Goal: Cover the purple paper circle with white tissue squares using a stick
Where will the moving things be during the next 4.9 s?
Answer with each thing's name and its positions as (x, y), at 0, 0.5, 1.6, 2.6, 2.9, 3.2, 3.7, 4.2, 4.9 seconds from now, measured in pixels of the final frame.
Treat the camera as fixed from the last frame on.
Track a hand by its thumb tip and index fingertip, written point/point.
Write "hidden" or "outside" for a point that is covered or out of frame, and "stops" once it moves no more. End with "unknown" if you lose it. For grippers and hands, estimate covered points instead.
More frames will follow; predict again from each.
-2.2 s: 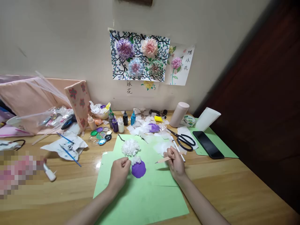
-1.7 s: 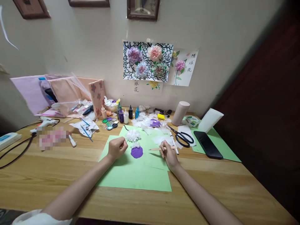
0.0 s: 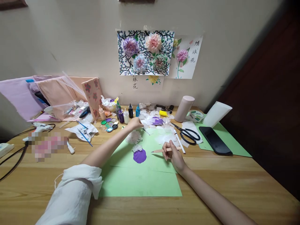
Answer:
wooden craft stick: (165, 150) (161, 144) (151, 153) (146, 139) (152, 145) (156, 131) (157, 132) (153, 137) (158, 141)
white tissue square: (145, 127) (143, 141) (140, 147) (139, 141) (138, 141) hidden hidden hidden hidden
white tissue square: hidden hidden hidden hidden hidden (148, 127) (150, 127) (143, 141) (142, 139)
left hand: (145, 123)/(143, 121) (138, 140)/(138, 142) (135, 147)/(133, 149) (134, 147)/(130, 153) (134, 146)/(130, 154) (133, 146)/(130, 154) (132, 149)/(127, 154) stops
right hand: (170, 140)/(165, 152) (166, 134)/(163, 145) (150, 151)/(149, 157) (141, 132)/(143, 142) (148, 140)/(149, 150) (152, 132)/(153, 133) (155, 132)/(154, 131) (149, 141)/(149, 139) (155, 135)/(156, 146)

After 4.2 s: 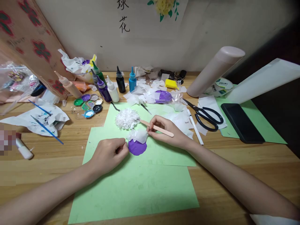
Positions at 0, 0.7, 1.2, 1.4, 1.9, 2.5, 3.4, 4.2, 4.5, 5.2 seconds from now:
wooden craft stick: (157, 128) (167, 138) (163, 137) (166, 134) (161, 136) (162, 137) (166, 115) (170, 125) (160, 130) (146, 129)
right hand: (150, 134)/(151, 130) (163, 129)/(163, 143) (157, 128)/(159, 142) (162, 123)/(161, 139) (155, 126)/(156, 140) (155, 128)/(155, 142) (158, 117)/(156, 117) (167, 109)/(158, 133) (157, 117)/(152, 135) (133, 121)/(141, 140)

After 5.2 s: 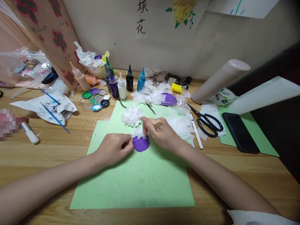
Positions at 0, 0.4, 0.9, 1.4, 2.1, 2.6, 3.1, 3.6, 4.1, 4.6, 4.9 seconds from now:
wooden craft stick: (154, 127) (168, 117) (169, 121) (162, 135) (171, 145) (166, 142) (174, 143) (166, 144) (188, 119) (178, 121) (181, 121)
white tissue square: hidden hidden (159, 115) (147, 137) (147, 139) (145, 137) (146, 136) (145, 135) hidden hidden hidden
right hand: (142, 118)/(147, 136) (163, 114)/(165, 123) (164, 118)/(163, 120) (152, 137)/(156, 135) (168, 136)/(162, 151) (158, 131)/(159, 148) (171, 130)/(168, 151) (157, 134)/(159, 149) (172, 120)/(179, 123) (176, 124)/(174, 123) (179, 128)/(176, 124)

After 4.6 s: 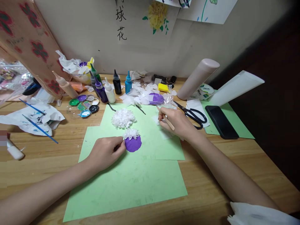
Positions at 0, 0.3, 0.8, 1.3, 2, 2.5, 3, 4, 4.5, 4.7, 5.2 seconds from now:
wooden craft stick: (165, 118) (168, 118) (174, 115) (163, 129) (157, 131) (153, 130) (154, 129) (159, 131) (158, 130) (162, 126) (160, 142)
white tissue square: hidden hidden (162, 123) (152, 141) (144, 138) (141, 137) (141, 135) (139, 135) stops
left hand: (124, 143)/(114, 150) (124, 143)/(114, 150) (124, 143)/(115, 151) (124, 143)/(115, 152) (140, 135)/(141, 128) (137, 131)/(139, 131) (136, 129)/(138, 129) (120, 135)/(120, 140) stops
right hand: (164, 121)/(162, 120) (167, 125)/(164, 121) (166, 119)/(167, 117) (156, 136)/(158, 134) (147, 135)/(151, 134) (145, 135)/(148, 133) (148, 131)/(147, 130) (153, 124)/(150, 138) (151, 121)/(148, 136) (159, 115)/(154, 133) (153, 135)/(153, 149)

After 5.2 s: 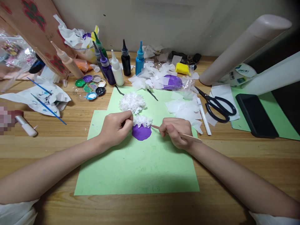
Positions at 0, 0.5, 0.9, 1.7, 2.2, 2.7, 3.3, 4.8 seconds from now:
wooden craft stick: (176, 133) (187, 133) (174, 135) (173, 133) (175, 128) (171, 128) (175, 120) (176, 110)
right hand: (168, 125)/(164, 139) (182, 121)/(173, 139) (165, 127)/(163, 140) (165, 125)/(161, 137) (168, 116)/(162, 133) (163, 119)/(159, 134) (169, 115)/(168, 120) (166, 109)/(171, 105)

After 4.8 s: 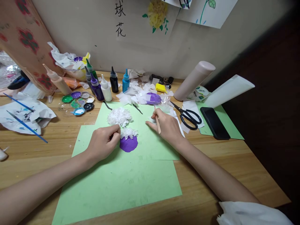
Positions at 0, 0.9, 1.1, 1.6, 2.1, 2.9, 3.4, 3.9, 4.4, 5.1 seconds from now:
wooden craft stick: (157, 122) (157, 121) (158, 121) (158, 120) (169, 112) (157, 124) (170, 123) (144, 153) (142, 153) (141, 153)
white tissue square: hidden hidden hidden hidden hidden (150, 123) (151, 116) (123, 150) stops
left hand: (116, 133)/(115, 140) (115, 133)/(114, 140) (115, 133)/(114, 140) (116, 134)/(114, 140) (116, 134)/(114, 140) (116, 134)/(116, 140) (114, 136)/(119, 134) (118, 149)/(120, 149) (119, 151)/(121, 151) (119, 144)/(120, 145)
right hand: (150, 122)/(153, 118) (153, 120)/(154, 116) (155, 119)/(154, 116) (155, 118)/(155, 117) (159, 110)/(163, 109) (156, 128)/(155, 125) (155, 121)/(163, 121) (130, 152)/(135, 153) (138, 146)/(134, 151) (137, 145)/(134, 149)

